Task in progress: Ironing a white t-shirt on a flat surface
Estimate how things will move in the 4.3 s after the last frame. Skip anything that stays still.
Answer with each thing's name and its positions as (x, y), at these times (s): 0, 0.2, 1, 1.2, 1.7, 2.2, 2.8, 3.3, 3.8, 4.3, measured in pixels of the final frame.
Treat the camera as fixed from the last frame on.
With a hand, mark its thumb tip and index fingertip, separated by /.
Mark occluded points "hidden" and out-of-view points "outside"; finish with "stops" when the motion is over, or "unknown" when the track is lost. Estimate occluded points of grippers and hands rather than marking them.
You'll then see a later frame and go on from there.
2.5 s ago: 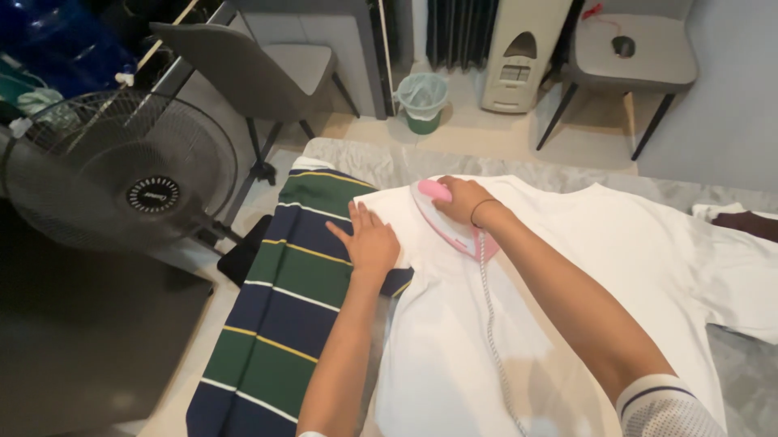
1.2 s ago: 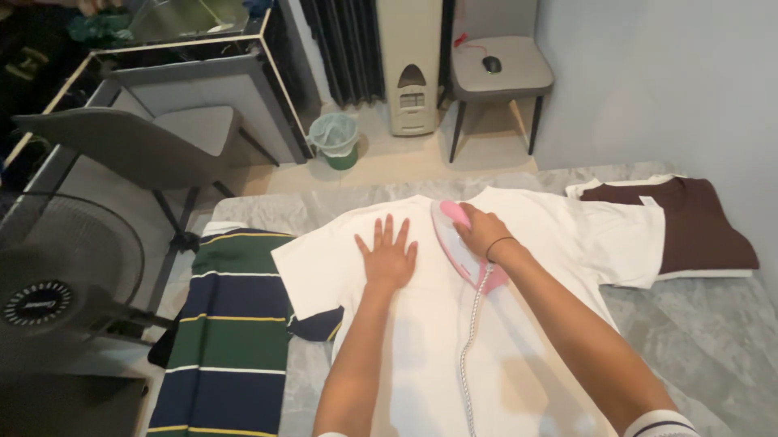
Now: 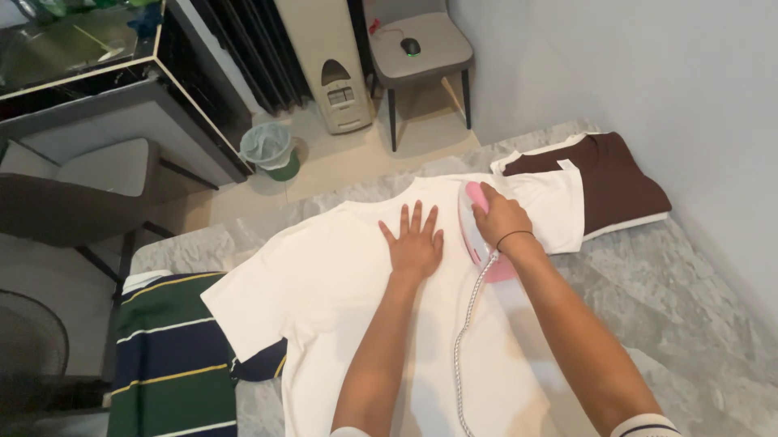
pink and white iron: (486, 231) (486, 229) (516, 227) (520, 222) (542, 211) (572, 205) (586, 195) (580, 203) (502, 216) (509, 236)
left hand: (441, 232)/(435, 210) (450, 226)/(445, 205) (492, 225)/(482, 202) (493, 223)/(483, 201) (515, 224)/(509, 194) (532, 220)/(518, 194) (523, 216)/(521, 195) (500, 211)/(492, 183) (453, 209)/(448, 190) (477, 231)/(474, 206)
right hand: (473, 206)/(481, 187) (475, 206)/(481, 185) (504, 205)/(511, 186) (508, 200)/(518, 180) (518, 197)/(526, 175) (545, 196)/(555, 173) (559, 188)/(569, 161) (553, 194)/(563, 169) (493, 195)/(500, 176) (497, 215)/(504, 196)

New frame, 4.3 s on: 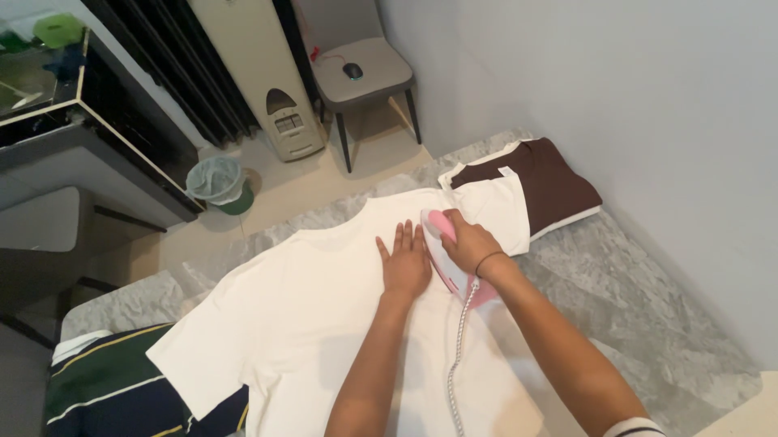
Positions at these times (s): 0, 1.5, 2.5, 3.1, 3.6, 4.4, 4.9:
pink and white iron: (455, 255) (467, 327) (474, 349) (479, 353) (456, 345) (447, 368) (468, 389)
left hand: (424, 252)/(420, 227) (431, 351)/(408, 321) (434, 397)/(414, 363) (445, 422)/(420, 381) outside outside outside/(408, 406)
right hand: (441, 236)/(446, 216) (453, 324)/(452, 301) (459, 351)/(457, 334) (471, 362)/(464, 340) (447, 353)/(445, 333) (436, 377)/(429, 357) (462, 403)/(449, 377)

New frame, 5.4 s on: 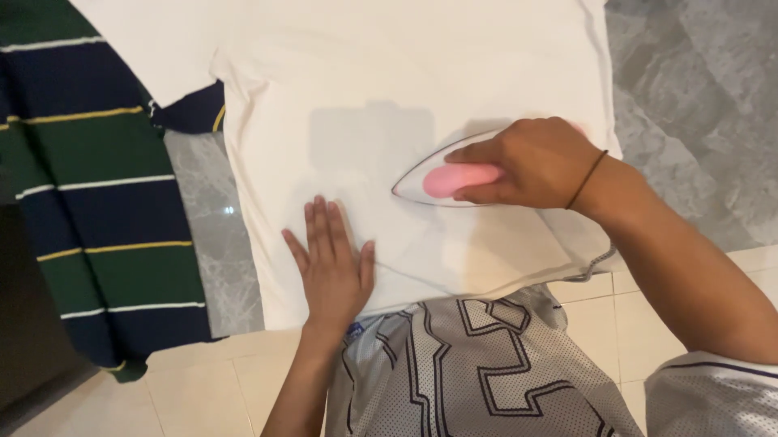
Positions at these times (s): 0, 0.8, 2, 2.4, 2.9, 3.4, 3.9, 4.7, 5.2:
pink and white iron: (477, 174) (468, 219) (584, 237) (587, 156) (646, 214) (608, 221) (492, 201) (406, 242) (406, 249)
left hand: (370, 244)/(331, 206) (375, 266)/(340, 213) (448, 250)/(442, 205) (510, 183)/(514, 144) (527, 195)/(536, 153) (505, 226)/(515, 186) (414, 228)/(414, 190) (284, 253)/(268, 221) (288, 247)/(256, 214)
right hand: (464, 204)/(453, 169) (460, 263)/(439, 233) (559, 296)/(541, 253) (585, 171)/(576, 138) (643, 211)/(657, 176) (613, 215)/(623, 182) (488, 222)/(491, 178) (410, 273)/(396, 228) (416, 273)/(421, 232)

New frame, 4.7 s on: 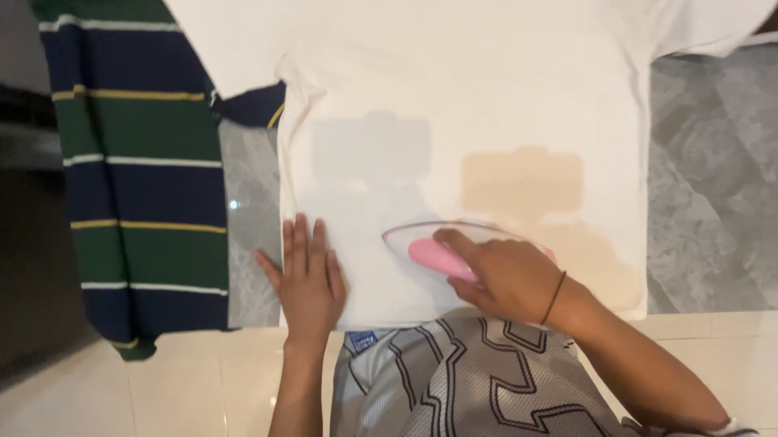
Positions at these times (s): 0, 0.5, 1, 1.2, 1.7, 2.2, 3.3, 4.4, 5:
pink and white iron: (456, 255) (455, 261) (553, 234) (678, 235) outside outside (759, 254) stops
left hand: (332, 254)/(322, 222) (337, 248)/(313, 214) (535, 266)/(519, 268) (635, 270)/(613, 267) outside outside (422, 226)/(402, 183) (173, 29)/(112, 36) (149, 4)/(136, 1)
right hand: (454, 285)/(443, 240) (460, 286)/(466, 247) (557, 279)/(571, 226) (662, 286)/(717, 232) outside (769, 253)/outside (494, 223)/(518, 162) outside outside

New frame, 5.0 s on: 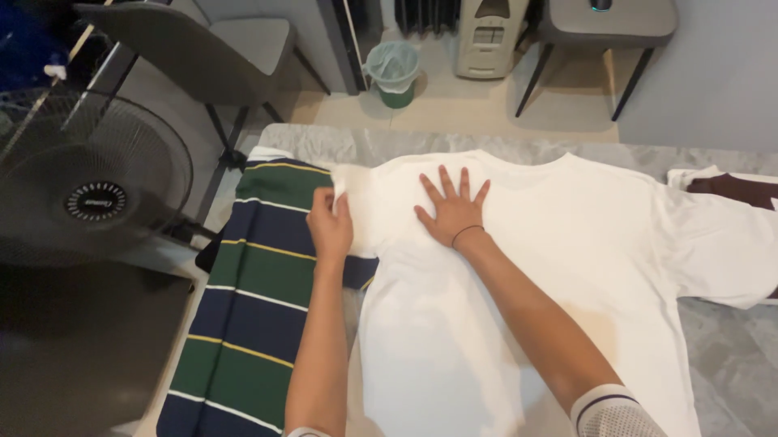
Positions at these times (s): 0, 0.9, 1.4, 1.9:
white t-shirt: (529, 303) (534, 322) (537, 327) (541, 321)
left hand: (344, 194)/(338, 191) (447, 201)/(453, 181) (452, 193)/(444, 167) (443, 193)/(433, 174)
right hand: (418, 205)/(424, 176) (541, 197)/(540, 201) (535, 248)/(582, 209) (544, 233)/(562, 207)

